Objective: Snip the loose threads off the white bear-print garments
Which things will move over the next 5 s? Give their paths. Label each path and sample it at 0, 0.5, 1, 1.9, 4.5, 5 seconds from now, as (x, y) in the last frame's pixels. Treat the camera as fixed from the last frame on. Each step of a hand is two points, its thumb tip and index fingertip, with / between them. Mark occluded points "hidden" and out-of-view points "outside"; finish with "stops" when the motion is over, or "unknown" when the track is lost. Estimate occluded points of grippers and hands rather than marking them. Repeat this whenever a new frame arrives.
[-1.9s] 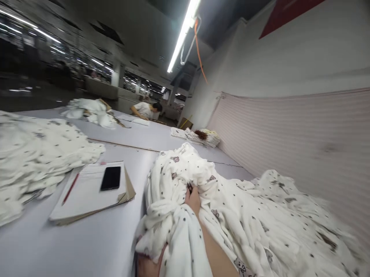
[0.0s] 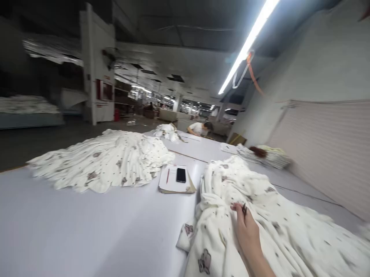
black thread snips: (244, 210) outside hidden hidden hidden hidden
bundle of white bear-print garments: (231, 223) outside outside outside stops
right hand: (239, 205)/(234, 208) outside unknown

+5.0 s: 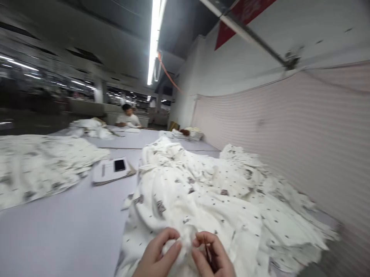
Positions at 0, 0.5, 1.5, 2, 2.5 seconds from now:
black thread snips: hidden (190, 265) (224, 250) (235, 270) (215, 253)
white bear-print garment: hidden (176, 251) (198, 249) (200, 229) (193, 244)

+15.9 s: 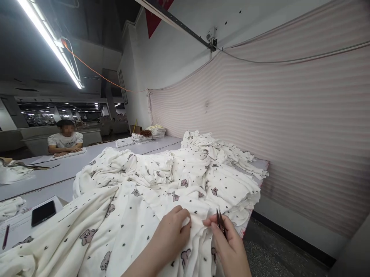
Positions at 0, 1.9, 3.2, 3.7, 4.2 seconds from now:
black thread snips: hidden outside (206, 261) (202, 250) (178, 238)
white bear-print garment: (188, 239) (151, 257) (105, 267) (97, 258) (97, 258)
white bear-print garment: hidden hidden (176, 251) (164, 258) (110, 265)
left hand: (188, 221)/(191, 228) (149, 263)/(153, 265) (76, 217)/(80, 218) (152, 250)/(156, 257) outside

